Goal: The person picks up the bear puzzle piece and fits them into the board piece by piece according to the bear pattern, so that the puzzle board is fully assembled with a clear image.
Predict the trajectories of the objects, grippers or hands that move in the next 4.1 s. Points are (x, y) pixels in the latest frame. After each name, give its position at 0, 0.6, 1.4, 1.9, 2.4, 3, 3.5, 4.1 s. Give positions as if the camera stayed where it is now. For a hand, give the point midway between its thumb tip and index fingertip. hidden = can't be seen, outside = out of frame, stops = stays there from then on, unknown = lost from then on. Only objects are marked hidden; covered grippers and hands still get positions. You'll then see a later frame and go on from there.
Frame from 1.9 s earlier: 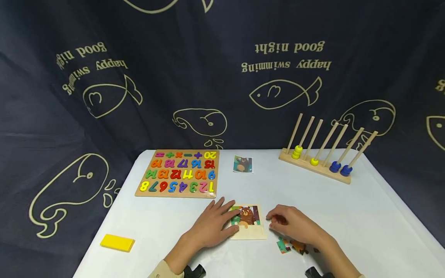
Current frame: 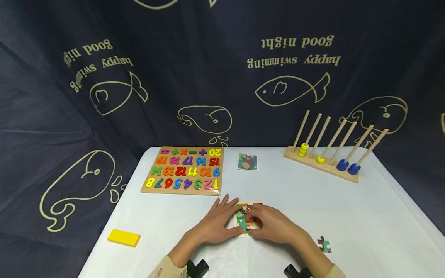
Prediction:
orange and brown bear belly puzzle piece: (306, 246) (306, 246) (306, 246) (306, 246) (306, 246) (302, 244) (295, 241) (271, 231)
right hand: (248, 230) (247, 223) (246, 224) (264, 228) (313, 240) (304, 249) (295, 246) (271, 235)

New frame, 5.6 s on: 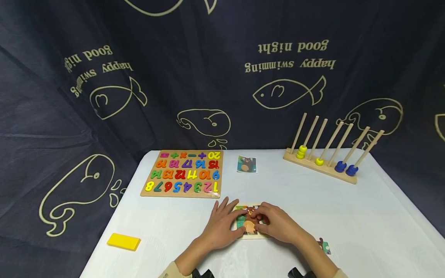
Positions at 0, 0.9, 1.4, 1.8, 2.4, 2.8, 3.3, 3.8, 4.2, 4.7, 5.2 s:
teal and dark brown corner puzzle piece: (325, 246) (325, 246) (325, 246) (325, 246) (322, 243) (308, 235) (284, 228) (264, 229) stops
right hand: (254, 224) (254, 225) (274, 223) (303, 230) (318, 247) (302, 238) (280, 232) (262, 232) (261, 230) (263, 223) (263, 226)

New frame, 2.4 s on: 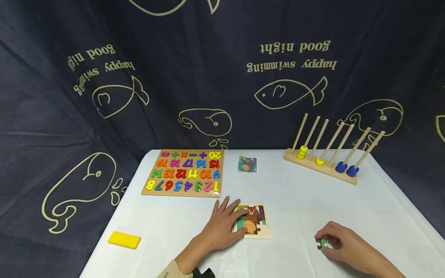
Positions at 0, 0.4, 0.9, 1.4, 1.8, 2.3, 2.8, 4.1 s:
teal and dark brown corner puzzle piece: (323, 242) (308, 234) (284, 228) (265, 228) stops
right hand: (318, 246) (302, 237) (280, 231) (262, 232) (262, 229) (263, 223) (263, 226) (260, 221)

